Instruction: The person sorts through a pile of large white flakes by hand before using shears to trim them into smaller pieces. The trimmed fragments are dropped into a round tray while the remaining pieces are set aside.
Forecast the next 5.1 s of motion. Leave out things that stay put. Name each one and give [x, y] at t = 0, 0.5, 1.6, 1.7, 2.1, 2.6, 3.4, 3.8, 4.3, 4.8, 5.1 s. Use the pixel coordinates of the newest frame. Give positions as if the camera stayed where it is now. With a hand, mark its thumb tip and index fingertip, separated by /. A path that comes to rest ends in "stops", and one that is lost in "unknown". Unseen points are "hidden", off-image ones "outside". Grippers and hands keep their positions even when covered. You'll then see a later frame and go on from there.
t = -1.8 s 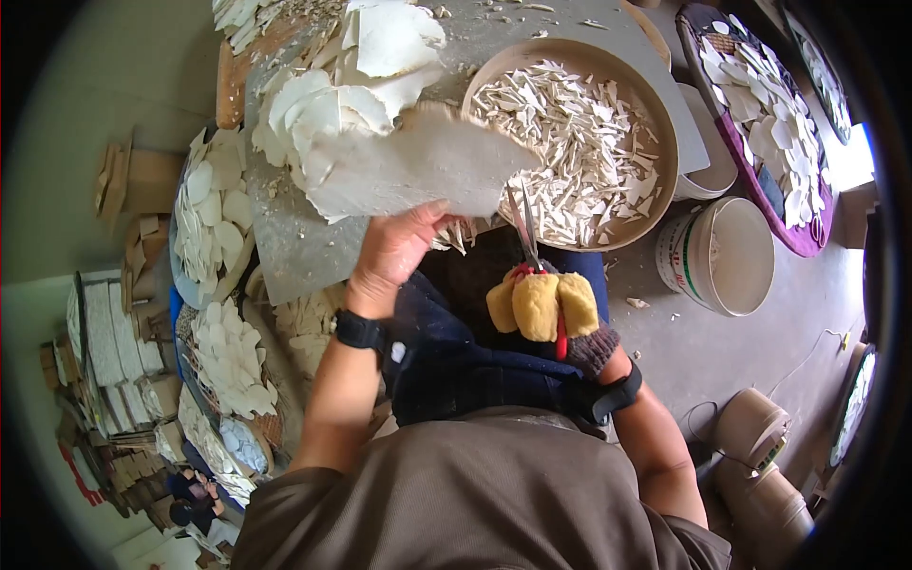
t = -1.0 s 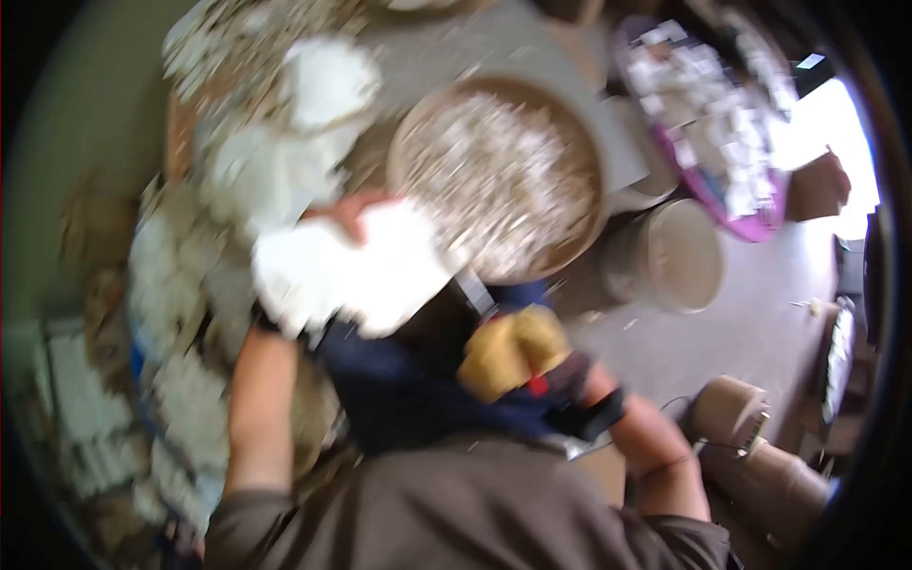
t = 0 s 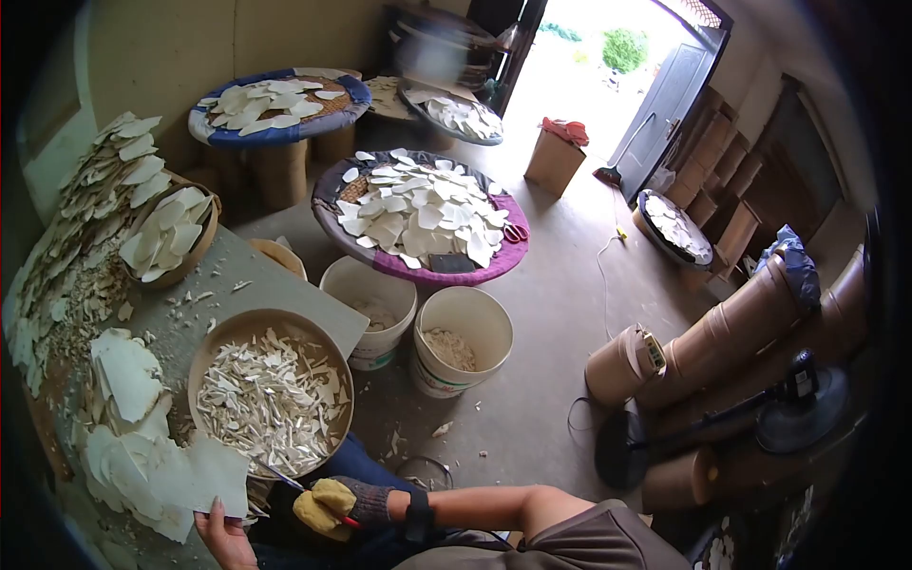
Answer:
shears with yellow padded red handles: [314, 499] [309, 497] [292, 500] [290, 501] [291, 502] [289, 504] [284, 502] [281, 495] [268, 518] stops
large oblong white flake: [202, 477] [200, 485] [199, 495] [197, 492] [201, 493] [199, 495] [194, 496] [204, 495] [194, 494] [206, 497] [202, 497]
left hand: [214, 504]/[202, 485] [219, 506]/[208, 495] [225, 503]/[195, 500] [223, 502]/[193, 499] [225, 504]/[191, 498] [224, 509]/[196, 496] [215, 514]/[184, 495] [219, 519]/[180, 495] [199, 522]/[173, 508] stops
right hand: [318, 510]/[312, 508] [323, 525]/[307, 514] [295, 523]/[288, 514] [292, 523]/[286, 514] [301, 531]/[288, 517] [300, 530]/[287, 521] [289, 511]/[282, 509] [295, 519]/[282, 512] [283, 530]/[272, 533] [273, 531]/[266, 534] [280, 537]/[265, 530]

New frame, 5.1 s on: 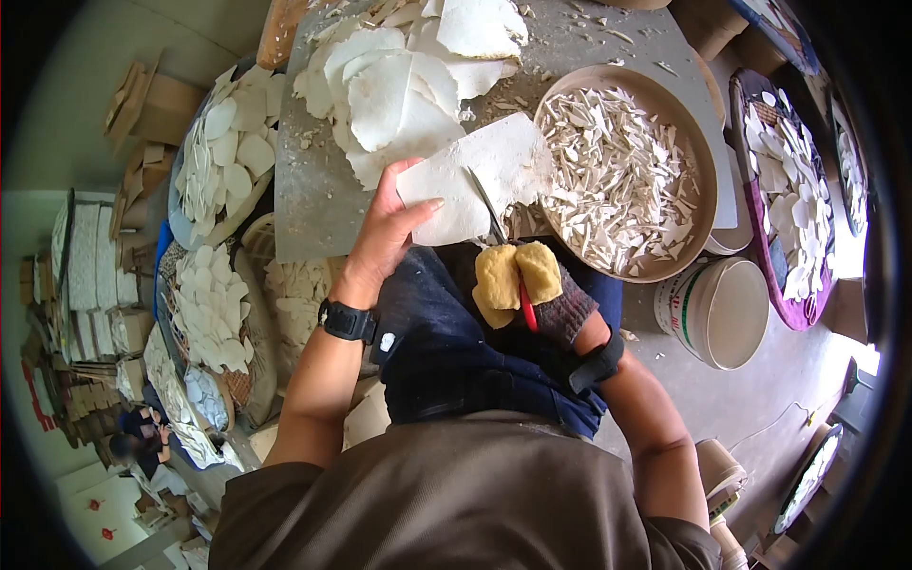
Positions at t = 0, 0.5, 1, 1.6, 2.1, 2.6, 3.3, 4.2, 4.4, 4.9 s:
shears with yellow padded red handles: [507, 252] [509, 241] [509, 241] [513, 242] [510, 222] [512, 235] [542, 273] [539, 319] [537, 306] hidden
large oblong white flake: [472, 180] [472, 181] [469, 176] [455, 173] [449, 190] [436, 189] [451, 195] hidden hidden hidden
left hand: [439, 202]/[426, 161] [446, 202]/[433, 160] [441, 194]/[428, 157] [425, 187]/[414, 147] [437, 196]/[435, 148] [424, 190]/[421, 151] [394, 208]/[410, 210] unknown
right hand: [495, 287]/[487, 266] [496, 265]/[488, 254] [490, 303]/[481, 255] [495, 292]/[482, 252] [492, 259]/[482, 237] [494, 268]/[486, 254] [526, 305]/[519, 289] [528, 329]/[532, 309] [525, 321]/[528, 310] [546, 338]/[550, 325]

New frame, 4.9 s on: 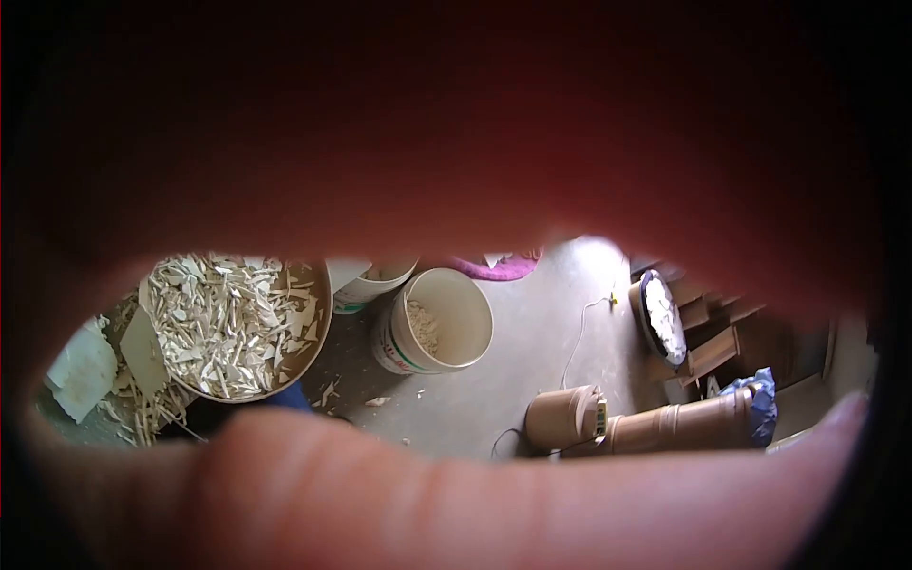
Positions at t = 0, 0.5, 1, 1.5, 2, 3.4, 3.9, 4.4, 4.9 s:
shears with yellow padded red handles: hidden hidden hidden [241, 434] [233, 439] [204, 451] [191, 431] [178, 434] [163, 443]
small squarish white flake with a ragged edge: [142, 352] [142, 352] [142, 352] [142, 352] [92, 347] [103, 399] [124, 429] [112, 410] [94, 404]
left hand: [511, 429]/[563, 312] [491, 389]/[533, 319] unknown
right hand: [229, 485]/[232, 471] [233, 488]/[230, 469] [237, 480]/[227, 462] [245, 463]/[234, 442] [237, 461]/[229, 449] [213, 452]/[199, 451] [203, 461]/[184, 441] [184, 458]/[175, 452] [174, 473]/[166, 466]

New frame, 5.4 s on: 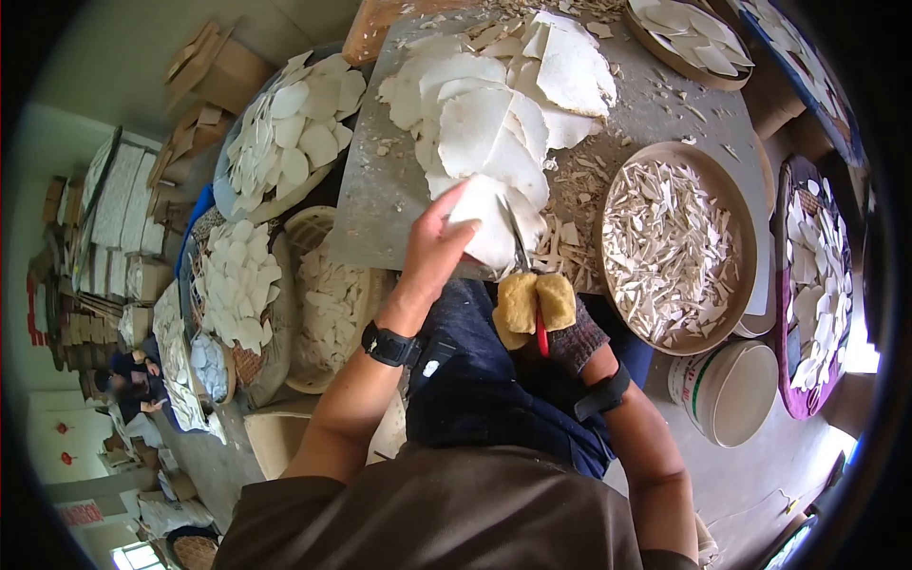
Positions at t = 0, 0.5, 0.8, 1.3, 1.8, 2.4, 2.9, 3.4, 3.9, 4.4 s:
shears with yellow padded red handles: [530, 281] [527, 275] [532, 282] [543, 316] [551, 365] [565, 367] [597, 366] [594, 360] [588, 357] [586, 352]
small squarish white flake with a ragged edge: [490, 222] [482, 238] [484, 250] [468, 239] hidden hidden hidden hidden hidden hidden
narrow white flake offcut: hidden [528, 231] [528, 223] [526, 226] [525, 238] [523, 252] hidden hidden hidden hidden
small white chip: [569, 232] [569, 232] [569, 232] [569, 232] [569, 232] [569, 232] [569, 232] [544, 235] [534, 255] hidden
left hand: [480, 224]/[472, 184] [477, 242]/[476, 202] [478, 251]/[482, 214] [460, 240]/[449, 209] [637, 242]/[677, 228] [522, 242]/[531, 245] [551, 272]/[553, 260] [539, 238]/[544, 230] [517, 260]/[530, 254] [545, 283]/[539, 268]
right hand: [525, 292]/[510, 291] [519, 288]/[506, 286] [516, 311]/[508, 294] [528, 343]/[528, 334] [543, 392]/[546, 374] [556, 385]/[557, 380] [591, 382]/[585, 367] [583, 379]/[580, 362] [576, 376]/[575, 358] [599, 359]/[584, 349]

